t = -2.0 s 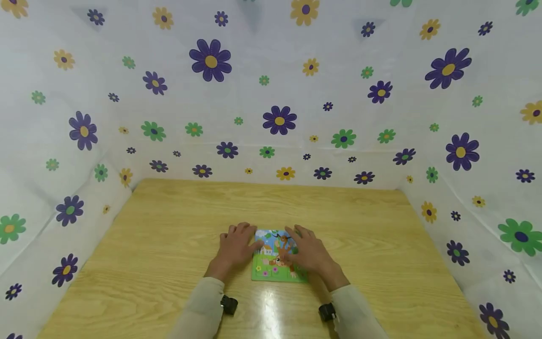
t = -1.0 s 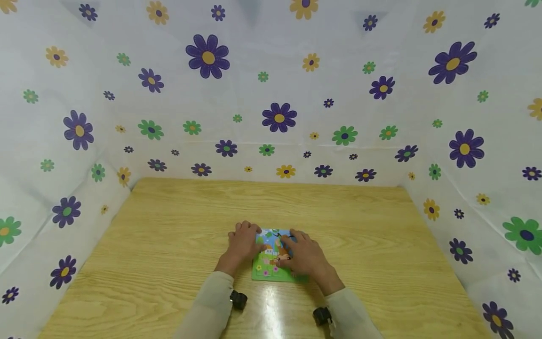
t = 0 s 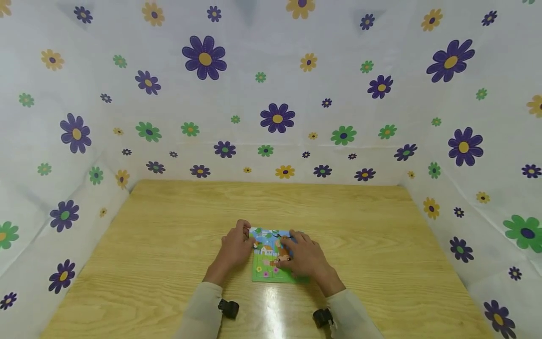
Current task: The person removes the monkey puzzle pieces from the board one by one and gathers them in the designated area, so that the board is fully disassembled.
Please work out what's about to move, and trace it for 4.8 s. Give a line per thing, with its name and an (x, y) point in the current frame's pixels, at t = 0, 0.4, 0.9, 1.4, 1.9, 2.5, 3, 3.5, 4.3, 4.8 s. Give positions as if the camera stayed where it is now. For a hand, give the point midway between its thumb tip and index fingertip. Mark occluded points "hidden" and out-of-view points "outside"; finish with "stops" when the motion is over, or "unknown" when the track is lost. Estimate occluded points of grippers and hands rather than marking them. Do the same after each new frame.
sky and leaves corner puzzle piece: (257, 234) (239, 233) (224, 233) (210, 233) (205, 234) stops
left hand: (255, 229) (239, 229) (225, 228) (210, 230) (204, 230) (209, 226) (238, 230) (259, 235) (275, 239) (276, 239)

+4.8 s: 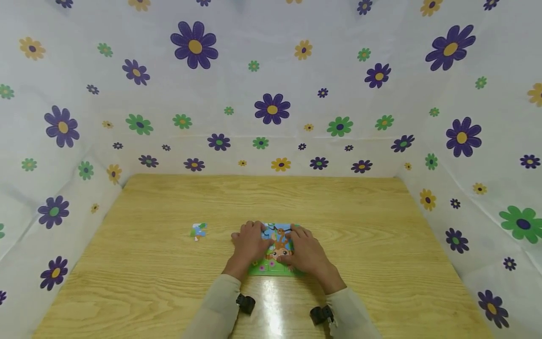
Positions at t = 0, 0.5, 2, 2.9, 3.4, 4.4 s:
monkey tail and branch puzzle piece: (277, 230) (274, 231) (234, 226) (222, 229) stops
left hand: (272, 234) (274, 228) (234, 222) (220, 225) (233, 223) (278, 233)

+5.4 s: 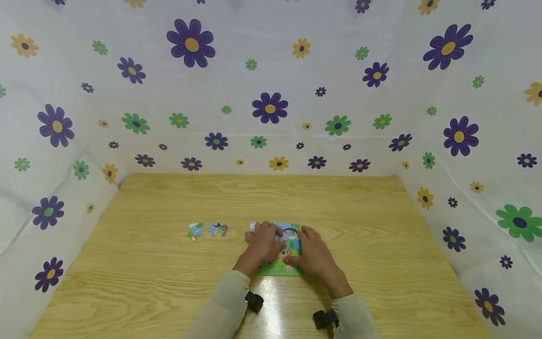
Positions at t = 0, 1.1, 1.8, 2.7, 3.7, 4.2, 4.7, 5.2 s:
curved branch corner puzzle piece: (291, 231) (292, 232) (271, 232) (241, 230) stops
left hand: (286, 236) (287, 234) (269, 230) (240, 226) (249, 231) (259, 245) stops
right hand: (292, 242) (293, 242) (293, 242) (293, 242) (293, 242) (293, 242) (282, 248) (281, 250)

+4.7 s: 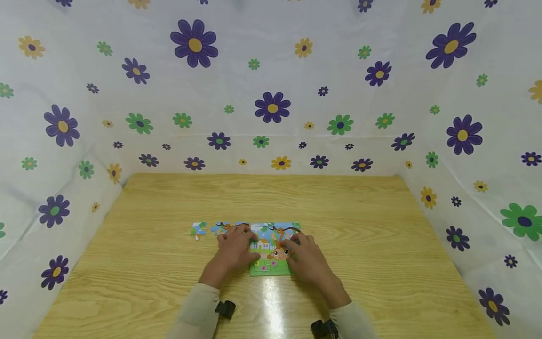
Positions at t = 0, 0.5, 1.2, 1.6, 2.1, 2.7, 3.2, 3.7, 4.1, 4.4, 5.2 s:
house and fence puzzle piece: (263, 245) (263, 246) (263, 245) (253, 246) (235, 246) (215, 247) (198, 247) stops
left hand: (262, 245) (262, 244) (258, 245) (250, 244) (232, 244) (212, 245) (196, 246) (197, 240) (226, 237) (250, 239) (275, 245)

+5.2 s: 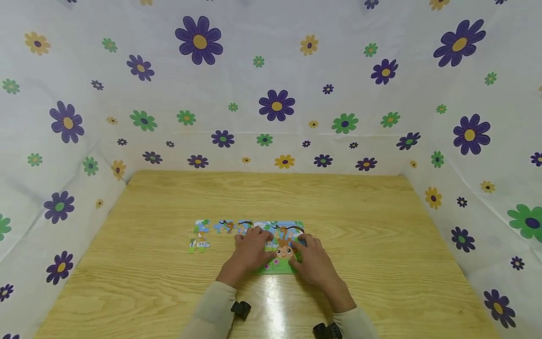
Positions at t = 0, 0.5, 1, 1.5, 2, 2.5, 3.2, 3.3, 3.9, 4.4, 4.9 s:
monkey face center puzzle piece: (282, 247) (282, 245) (280, 246) (263, 245) (241, 245) (226, 246) stops
left hand: (277, 243) (279, 242) (276, 239) (260, 241) (239, 243) (226, 244) (242, 239) (250, 240) (283, 241) (292, 243) (293, 243)

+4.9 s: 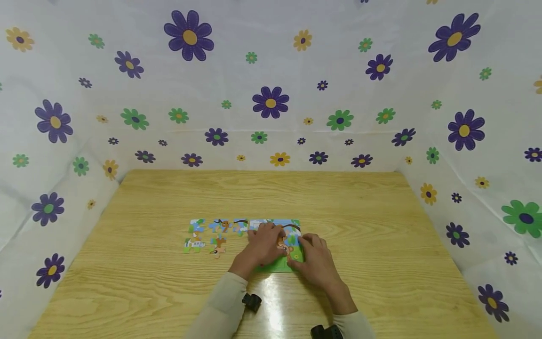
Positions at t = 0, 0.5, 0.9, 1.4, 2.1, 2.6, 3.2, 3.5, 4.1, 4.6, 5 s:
monkey ear edge puzzle piece: (292, 244) (292, 244) (285, 245) (256, 245) (237, 243) (241, 244) hidden hidden hidden hidden hidden
grass and flowers corner puzzle piece: (259, 261) (259, 261) (259, 261) (259, 261) (259, 261) (259, 261) (259, 261) (259, 261) (260, 257) (258, 260) (246, 258)
left hand: (289, 241) (290, 240) (285, 238) (261, 238) (239, 241) (251, 246) (264, 252) (264, 253) (264, 253) (262, 253) (250, 251)
right hand: (295, 245) (295, 245) (295, 245) (294, 245) (294, 245) (294, 245) (284, 253) (281, 257) stops

